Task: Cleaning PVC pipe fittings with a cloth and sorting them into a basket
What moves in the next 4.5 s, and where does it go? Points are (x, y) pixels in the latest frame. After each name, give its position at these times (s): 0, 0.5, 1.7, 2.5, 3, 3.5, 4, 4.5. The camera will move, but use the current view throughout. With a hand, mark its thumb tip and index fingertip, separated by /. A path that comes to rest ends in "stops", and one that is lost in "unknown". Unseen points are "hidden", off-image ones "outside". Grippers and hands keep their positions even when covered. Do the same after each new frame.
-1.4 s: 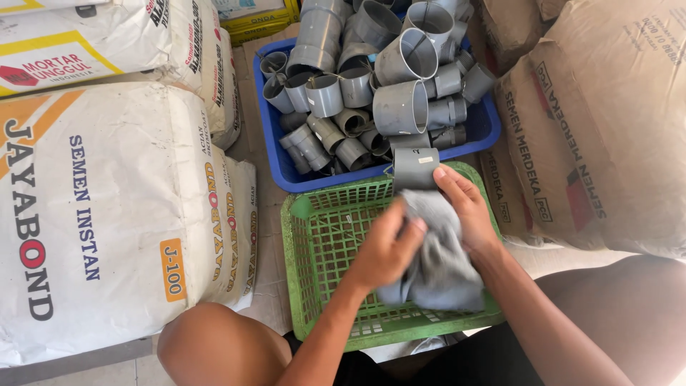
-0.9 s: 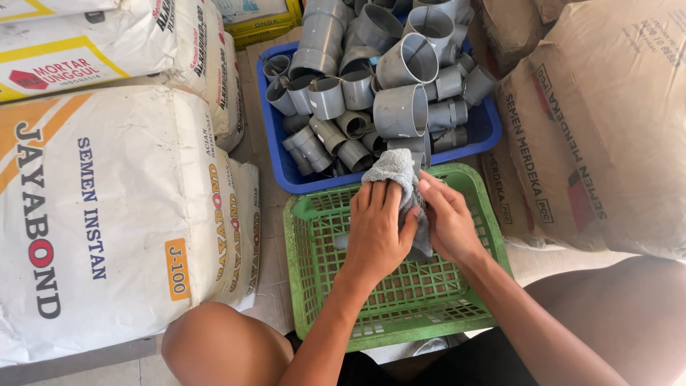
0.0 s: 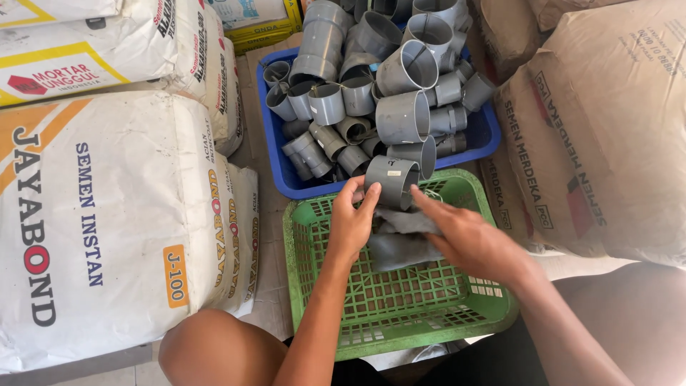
grey cleaning cloth: (405, 236) (398, 183) (413, 209) (407, 218) (449, 177) (404, 216) (442, 191) (405, 223)
left hand: (376, 185)/(375, 178) (389, 191)/(380, 171) (379, 190)/(380, 187) (377, 191)/(376, 186) (394, 196)/(394, 190) (379, 205)/(381, 198) (371, 190)/(378, 184) (376, 192)/(379, 185)
right hand: (436, 237)/(411, 193) (387, 230)/(407, 166) (387, 235)/(395, 194) (395, 224)/(394, 214) (452, 175)/(444, 160) (420, 253)/(423, 248) (431, 190)/(461, 155) (382, 232)/(395, 204)

